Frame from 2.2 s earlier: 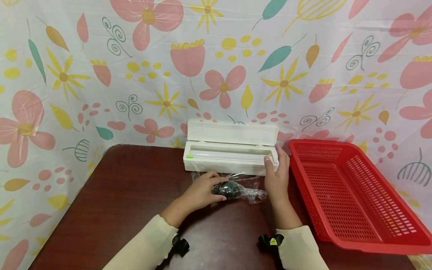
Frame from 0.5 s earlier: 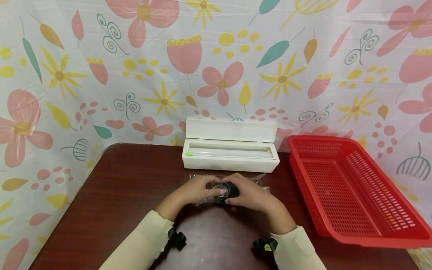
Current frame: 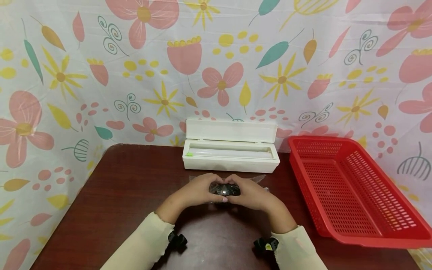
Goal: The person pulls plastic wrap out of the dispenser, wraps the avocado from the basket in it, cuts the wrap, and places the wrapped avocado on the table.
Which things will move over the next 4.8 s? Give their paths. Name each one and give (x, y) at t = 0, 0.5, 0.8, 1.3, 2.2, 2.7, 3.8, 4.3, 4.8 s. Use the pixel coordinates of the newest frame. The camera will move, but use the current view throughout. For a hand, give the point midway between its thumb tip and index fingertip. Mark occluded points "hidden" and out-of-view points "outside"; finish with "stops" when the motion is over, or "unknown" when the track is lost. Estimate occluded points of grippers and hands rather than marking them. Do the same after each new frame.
dark green avocado: (225, 190) (224, 190) (224, 190) (224, 190) (224, 186) (224, 185) (221, 184) stops
left hand: (233, 192) (231, 192) (231, 191) (230, 189) (229, 185) (228, 185) (229, 184) (231, 182) (231, 180)
right hand: (231, 192) (231, 188) (231, 190) (232, 192) (232, 186) (234, 182) (234, 175) (232, 171) (234, 170)

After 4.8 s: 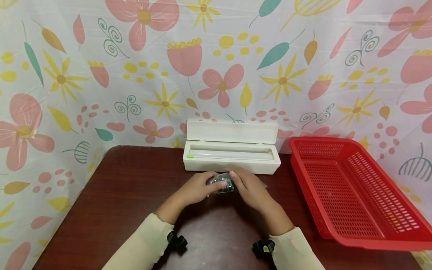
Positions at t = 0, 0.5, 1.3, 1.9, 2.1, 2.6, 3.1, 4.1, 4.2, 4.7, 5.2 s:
dark green avocado: (222, 183) (225, 177) (229, 178) (226, 178) (226, 181) (226, 181) (225, 182) (224, 179) stops
left hand: (232, 182) (229, 176) (233, 177) (231, 177) (233, 180) (233, 181) (231, 180) (230, 178) (228, 178) (224, 180) (229, 166)
right hand: (235, 172) (242, 169) (246, 163) (243, 164) (241, 168) (240, 171) (233, 180) stops

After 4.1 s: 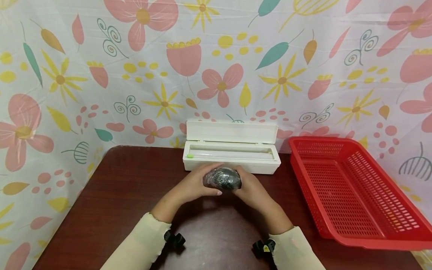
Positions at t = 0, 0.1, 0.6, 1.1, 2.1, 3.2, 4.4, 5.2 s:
dark green avocado: (223, 178) (223, 179) (221, 180) (223, 179) (220, 181) (218, 183) (221, 186) (221, 188)
clear plastic wrap sheet: (222, 178) (222, 179) (221, 180) (223, 179) (220, 181) (218, 183) (221, 186) (221, 188)
left hand: (230, 178) (228, 178) (224, 179) (229, 166) (225, 165) (226, 165) (227, 175) (227, 179)
right hand: (238, 180) (238, 180) (235, 181) (235, 181) (231, 182) (222, 183) (225, 185) (225, 186)

